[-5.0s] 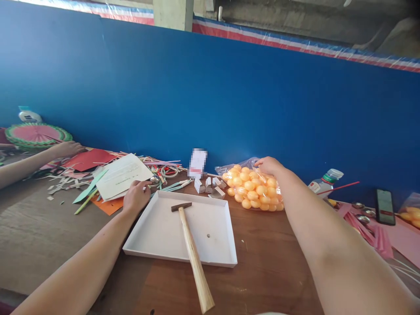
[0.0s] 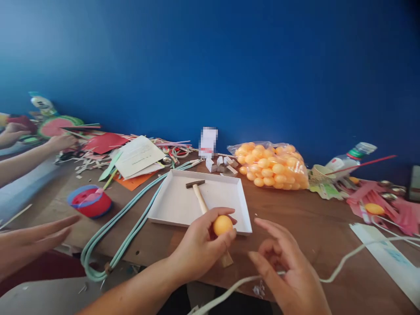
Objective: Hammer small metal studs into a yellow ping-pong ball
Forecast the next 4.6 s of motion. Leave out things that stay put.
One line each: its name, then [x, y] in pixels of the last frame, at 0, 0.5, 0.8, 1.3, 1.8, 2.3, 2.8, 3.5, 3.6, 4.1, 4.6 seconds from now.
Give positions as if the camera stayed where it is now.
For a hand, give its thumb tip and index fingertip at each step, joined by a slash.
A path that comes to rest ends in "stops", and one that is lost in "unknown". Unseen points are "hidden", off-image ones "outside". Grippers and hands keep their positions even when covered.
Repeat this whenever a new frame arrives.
yellow ping-pong ball: [222, 226] [134, 227] [141, 226] [144, 229] [144, 230] [139, 231] [142, 231] [163, 229] [165, 233] stops
small red cup with purple rim: [91, 201] [91, 201] [91, 201] [88, 200] [113, 189] [195, 184] [236, 193] [260, 202] [264, 203] [257, 204] [249, 196]
bunch of small metal studs: hidden hidden hidden hidden [108, 186] [190, 184] [234, 195] [259, 204] [263, 204] [256, 204] [248, 197]
left hand: [235, 231]/[234, 212] [146, 221]/[143, 214] [148, 221]/[147, 215] [150, 225]/[151, 217] [150, 225]/[150, 218] [151, 224]/[149, 217] [152, 224]/[148, 217] [173, 226]/[171, 218] [175, 227]/[173, 218] [177, 232]/[175, 222] [175, 232]/[174, 222]
right hand: [254, 250]/[257, 222] [178, 208]/[174, 201] [102, 212]/[112, 176] [78, 220]/[90, 191] [119, 200]/[102, 171] [191, 196]/[191, 170] [230, 202]/[234, 176] [252, 209]/[262, 185] [253, 211]/[263, 187] [254, 213]/[258, 188] [247, 206]/[248, 182]

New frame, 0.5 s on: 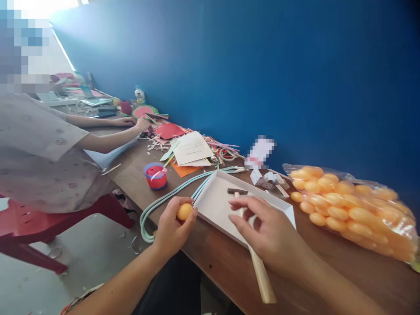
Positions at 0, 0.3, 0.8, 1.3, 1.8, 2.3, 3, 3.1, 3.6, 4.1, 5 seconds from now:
yellow ping-pong ball: [185, 212] [188, 212] [189, 216] [189, 216] [185, 215] [188, 217] [210, 226] [210, 230] [210, 233] stops
small red cup with purple rim: [156, 176] [156, 176] [155, 173] [183, 174] [255, 196] [302, 226] [334, 252] [341, 256] [328, 252] [314, 235] [269, 220]
bunch of small metal studs: hidden hidden hidden [180, 170] [252, 195] [305, 229] [339, 257] [344, 259] [334, 254] [317, 237] [260, 222]
left hand: [195, 211]/[193, 203] [195, 211]/[194, 204] [194, 215]/[196, 208] [194, 215]/[195, 208] [196, 214]/[194, 207] [197, 214]/[194, 207] [218, 227]/[218, 218] [219, 229]/[220, 220] [218, 233]/[218, 223] [216, 233]/[216, 222] [214, 232]/[215, 222]
right hand: [235, 215]/[230, 205] [167, 189]/[178, 161] [147, 186]/[157, 167] [183, 184]/[180, 156] [245, 206]/[253, 180] [288, 232]/[303, 205] [317, 254]/[342, 232] [318, 257]/[343, 234] [317, 260]/[337, 233] [305, 245]/[317, 218] [280, 228]/[266, 209]

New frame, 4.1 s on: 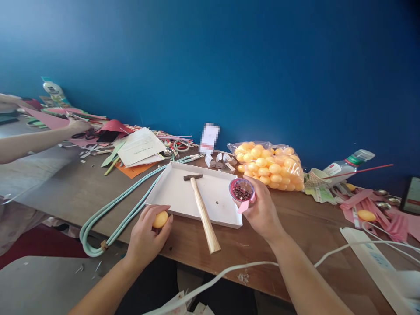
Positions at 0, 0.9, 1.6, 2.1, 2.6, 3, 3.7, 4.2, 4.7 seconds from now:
small red cup with purple rim: [242, 191] [216, 192] [218, 191] [259, 188] [261, 196] [250, 179] [247, 177] stops
hammer with wooden handle: [203, 210] [203, 210] [203, 210] [203, 210] [203, 210] [203, 210] [201, 211] [210, 214] [283, 244]
bunch of small metal studs: [241, 191] [209, 195] [207, 197] stops
right hand: [240, 201]/[243, 178] [225, 195]/[213, 184] [222, 197]/[217, 179] [248, 193]/[258, 183] [252, 199]/[262, 186] [242, 183]/[251, 175] [199, 211]/[204, 200] [206, 214]/[210, 191] [276, 230]/[282, 219]

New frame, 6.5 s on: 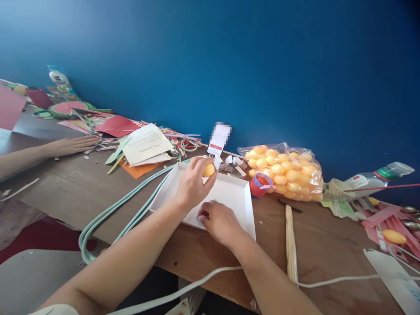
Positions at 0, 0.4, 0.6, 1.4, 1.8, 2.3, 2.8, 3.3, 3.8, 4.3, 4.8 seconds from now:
yellow ping-pong ball: [208, 170] [212, 175] [213, 176] [214, 177] [221, 181] [227, 185] [232, 190] stops
left hand: [214, 172]/[213, 161] [218, 179]/[219, 167] [218, 180]/[220, 169] [219, 181]/[221, 170] [229, 189]/[228, 173] [230, 186]/[235, 177] [233, 191]/[239, 181] [235, 195]/[241, 183] stops
right hand: [203, 216]/[201, 218] [200, 217]/[196, 217] [200, 217]/[196, 219] [210, 211]/[206, 214] [239, 201]/[238, 201] [245, 198]/[244, 199] [246, 198]/[246, 197] [246, 196]/[246, 197] stops

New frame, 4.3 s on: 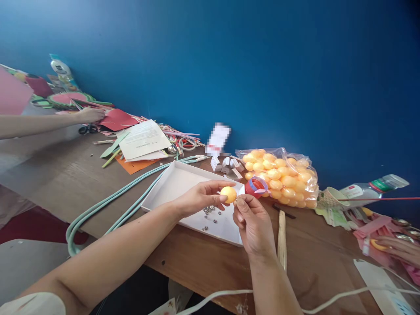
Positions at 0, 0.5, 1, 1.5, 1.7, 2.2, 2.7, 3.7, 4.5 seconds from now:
yellow ping-pong ball: [228, 194] [227, 195] [227, 196] [227, 197] [227, 197] [227, 196] [229, 196] [216, 187] [216, 187]
left hand: [229, 199]/[236, 184] [230, 199]/[236, 185] [230, 200]/[235, 186] [230, 201]/[235, 188] [230, 201]/[235, 188] [231, 200]/[236, 188] [229, 198]/[237, 186] [223, 185]/[224, 182] [223, 183]/[224, 185]
right hand: [239, 199]/[238, 200] [237, 198]/[238, 200] [236, 199]/[237, 201] [235, 199]/[236, 202] [235, 200]/[236, 204] [235, 199]/[238, 203] [241, 197]/[240, 205] [222, 211]/[219, 210] [222, 214]/[220, 215]

